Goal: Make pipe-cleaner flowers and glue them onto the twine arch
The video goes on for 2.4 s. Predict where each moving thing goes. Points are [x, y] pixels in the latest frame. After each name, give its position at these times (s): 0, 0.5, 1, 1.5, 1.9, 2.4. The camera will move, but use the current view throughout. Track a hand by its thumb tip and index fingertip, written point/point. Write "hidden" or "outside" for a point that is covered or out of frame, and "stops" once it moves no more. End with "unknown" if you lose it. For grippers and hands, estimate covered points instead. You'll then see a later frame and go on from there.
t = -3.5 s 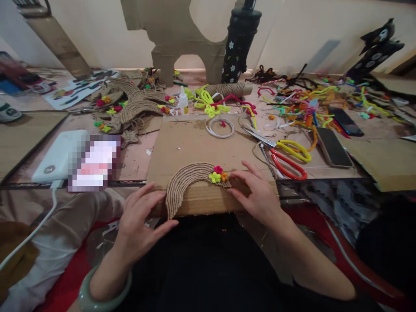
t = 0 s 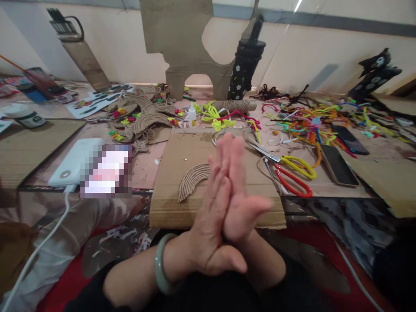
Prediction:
spool of jute twine: [235, 107] [235, 107] [235, 107] [232, 105] [223, 106] [225, 111]

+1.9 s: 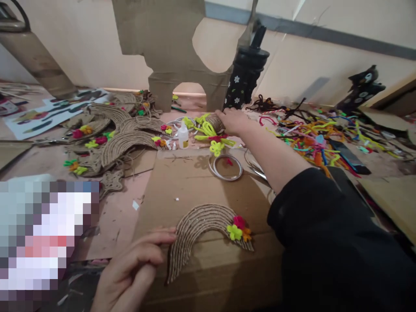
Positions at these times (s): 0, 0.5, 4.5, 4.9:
spool of jute twine: [220, 121] [223, 128] outside [250, 121]
loose length of twine: hidden hidden [184, 202] [180, 182]
left hand: [152, 256]/[164, 267] [165, 249]/[177, 246] [218, 126]/[221, 145] [184, 169]/[182, 171]
right hand: [224, 131]/[217, 113] [230, 138]/[229, 125] [411, 121]/outside [256, 134]/[256, 110]

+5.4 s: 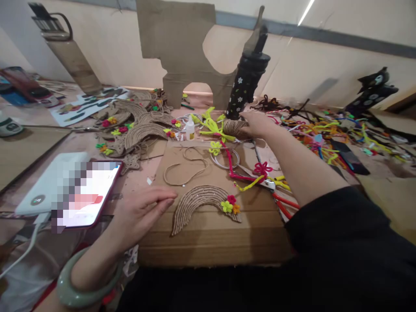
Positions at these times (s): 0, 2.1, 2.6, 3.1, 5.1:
spool of jute twine: [238, 129] [249, 129] [249, 129] [249, 129] hidden
large cardboard sheet with cutouts: [187, 56] hidden hidden [172, 97] [294, 189]
scissors with red and yellow handles: [273, 186] [273, 186] [273, 186] [289, 196] [376, 307]
left hand: [171, 200]/[178, 200] [173, 204]/[178, 187] [258, 250]/[255, 217] [192, 201]/[189, 166] [246, 241]/[225, 241]

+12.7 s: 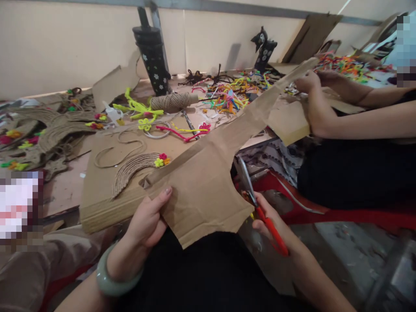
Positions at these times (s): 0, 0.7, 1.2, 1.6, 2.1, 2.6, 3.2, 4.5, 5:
scissors with red and yellow handles: [255, 204] [254, 216] [254, 215] [254, 212] [256, 200] [261, 188] [283, 176] [212, 119] [202, 121]
small cut cardboard piece: [203, 192] [204, 204] [207, 211] [209, 217] [198, 194] [205, 179] [233, 161] [191, 151] [191, 151]
left hand: [173, 187]/[175, 184] [184, 197]/[183, 189] [189, 202]/[188, 197] [193, 206]/[194, 201] [181, 189]/[179, 183] [189, 202]/[186, 211] [165, 203]/[170, 205] [70, 211]/[78, 214] [57, 212]/[67, 214]
right hand: [254, 223]/[242, 195] [248, 224]/[237, 205] [250, 223]/[239, 209] [253, 217]/[240, 207] [241, 211]/[240, 194] [242, 192]/[246, 179] [264, 178]/[269, 167] [216, 125]/[215, 116] unknown

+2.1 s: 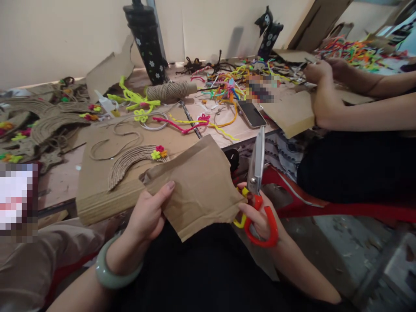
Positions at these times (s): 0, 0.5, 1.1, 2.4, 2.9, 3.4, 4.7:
scissors with red and yellow handles: [255, 192] [260, 181] [283, 168] [211, 110] [200, 112] stops
small cut cardboard piece: [195, 186] [203, 171] [231, 153] [188, 142] [188, 142] [188, 142] hidden
left hand: [177, 181]/[175, 175] [186, 195]/[183, 204] [161, 195]/[166, 198] [64, 204]/[73, 206] [52, 205]/[63, 206] [26, 226]/[43, 224] [45, 229]/[59, 230]
right hand: [239, 204]/[238, 187] [240, 185]/[245, 172] [264, 170]/[269, 159] [215, 117]/[214, 107] unknown

